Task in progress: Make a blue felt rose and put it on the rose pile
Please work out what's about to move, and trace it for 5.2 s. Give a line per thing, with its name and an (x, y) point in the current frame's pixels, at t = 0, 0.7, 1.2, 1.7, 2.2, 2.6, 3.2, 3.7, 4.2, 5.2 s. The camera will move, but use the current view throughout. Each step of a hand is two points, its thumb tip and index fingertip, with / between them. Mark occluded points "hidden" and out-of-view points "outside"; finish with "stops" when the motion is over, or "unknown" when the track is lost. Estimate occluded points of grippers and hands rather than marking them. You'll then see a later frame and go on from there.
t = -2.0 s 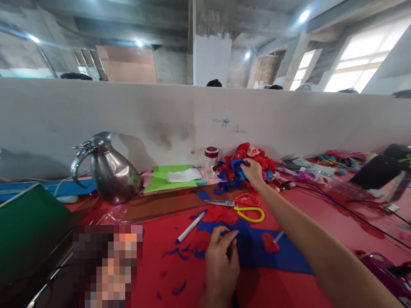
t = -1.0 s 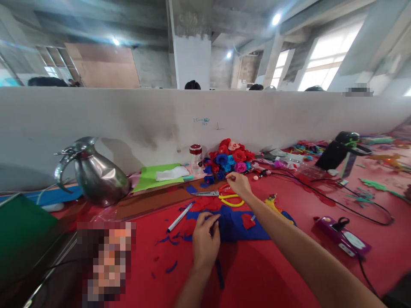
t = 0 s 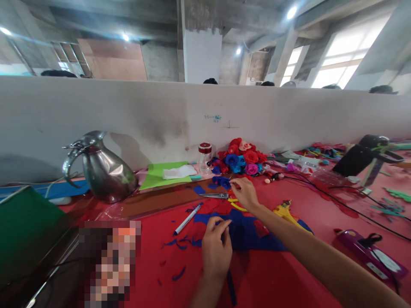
dark blue felt rose: (217, 181) (217, 181) (217, 181) (216, 179) (215, 161) stops
dark blue felt rose: (225, 183) (230, 171) stops
left hand: (224, 229)/(233, 222) (224, 228)/(234, 222) (225, 229)/(234, 222) (224, 229)/(234, 222) (224, 231)/(235, 224) (224, 231)/(234, 223) (229, 231)/(227, 247) (219, 255)/(222, 234) outside/(227, 290) outside
right hand: (233, 185)/(228, 185) (236, 172)/(232, 171) (231, 178)/(228, 172) (219, 180)/(216, 179) (220, 162)/(218, 163) (216, 173)/(211, 168) (238, 221)/(229, 216) (228, 233)/(218, 229) (229, 236)/(218, 232) (226, 246)/(214, 243)

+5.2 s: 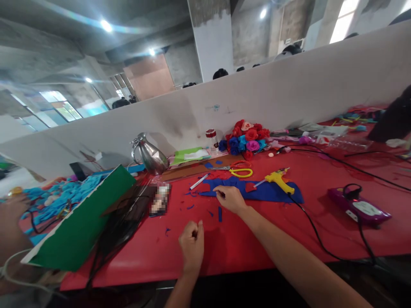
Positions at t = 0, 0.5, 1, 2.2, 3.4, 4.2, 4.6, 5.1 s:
left hand: (199, 223)/(198, 234) (203, 190)/(202, 185) (198, 185)/(198, 185) (193, 184)/(195, 180) (206, 197)/(205, 189) (221, 193)/(222, 185) (204, 188)/(210, 186) (202, 188)/(209, 185)
right hand: (218, 195)/(212, 193) (229, 187)/(225, 186) (227, 189)/(222, 188) (220, 187)/(220, 188) (237, 183)/(231, 178) (248, 177)/(242, 169) (238, 184)/(234, 180) (238, 182)/(235, 175)

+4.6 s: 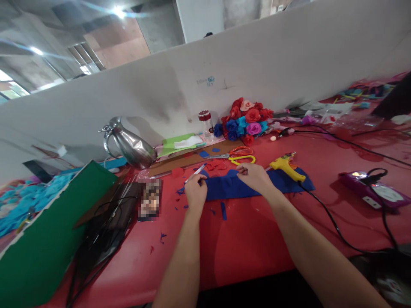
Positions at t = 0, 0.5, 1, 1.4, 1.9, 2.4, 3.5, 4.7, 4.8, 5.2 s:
blue felt petal: hidden (245, 169) (223, 177) (222, 177) (222, 179) (229, 175) (226, 181) stops
black-framed eyeglasses: hidden hidden hidden hidden hidden (98, 240) (99, 238) (181, 146) (182, 146) (181, 151)
left hand: (201, 182)/(208, 179) (200, 182)/(207, 179) (222, 179)/(218, 180) (220, 177)/(216, 177) (220, 180)/(221, 183) (207, 175)/(208, 186) (101, 245)/(100, 237) (166, 156)/(169, 157) (170, 155)/(172, 156) (161, 182)/(164, 176)
right hand: (241, 175)/(236, 171) (241, 173)/(236, 164) (226, 174)/(225, 168) (224, 176)/(224, 176) (223, 177)/(223, 177) (228, 172)/(231, 172) (227, 181)/(227, 180) stops

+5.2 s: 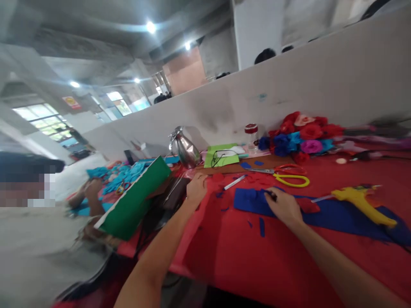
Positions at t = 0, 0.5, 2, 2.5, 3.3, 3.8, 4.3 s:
thin wooden stick: hidden hidden (156, 211) (169, 205) (228, 185) (258, 191) (258, 188)
left hand: (204, 182)/(207, 177) (164, 206)/(166, 205) (160, 202)/(157, 202) (167, 212)/(167, 209) (229, 184)/(230, 180) (259, 195)/(266, 192) (262, 190)/(262, 184)
right hand: (267, 194)/(265, 194) (269, 195)/(268, 196) (268, 196)/(267, 195) (268, 196)/(267, 196) (269, 187)/(272, 190) (266, 185)/(270, 190) (261, 185)/(262, 191)

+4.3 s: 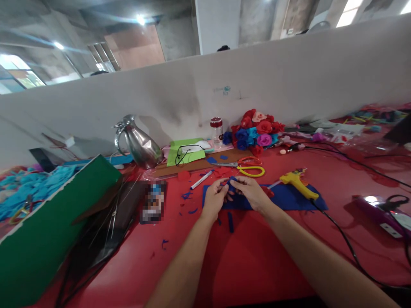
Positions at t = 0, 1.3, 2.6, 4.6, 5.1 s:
blue felt petal: (231, 184) (233, 184) (234, 187) (220, 182) (220, 182)
thin wooden stick: (226, 183) (228, 183) (230, 183) (216, 184) (216, 182)
left hand: (230, 185)/(230, 179) (233, 186)/(231, 191) (232, 190)/(231, 189) (215, 187)/(218, 188) (214, 187)/(218, 188)

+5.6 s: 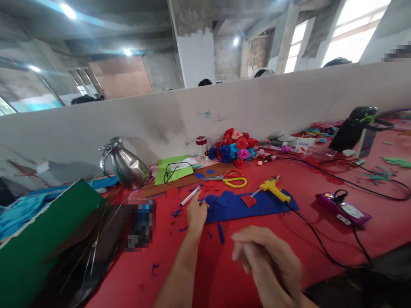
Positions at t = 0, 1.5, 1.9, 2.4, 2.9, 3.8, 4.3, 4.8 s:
red felt petal: (225, 188) (218, 189) (217, 190) (216, 191) (217, 191) (216, 192) (215, 194) (216, 195)
thin wooden stick: (202, 198) (204, 188) (206, 189) (206, 190) (201, 192) (204, 190) (205, 191) (208, 191)
left hand: (203, 202)/(204, 194) (210, 193)/(210, 193) (216, 195)/(214, 195) (215, 194)/(212, 196) (210, 193)/(206, 191) (215, 193)/(212, 198) (215, 194)/(212, 198) (217, 196)/(215, 196)

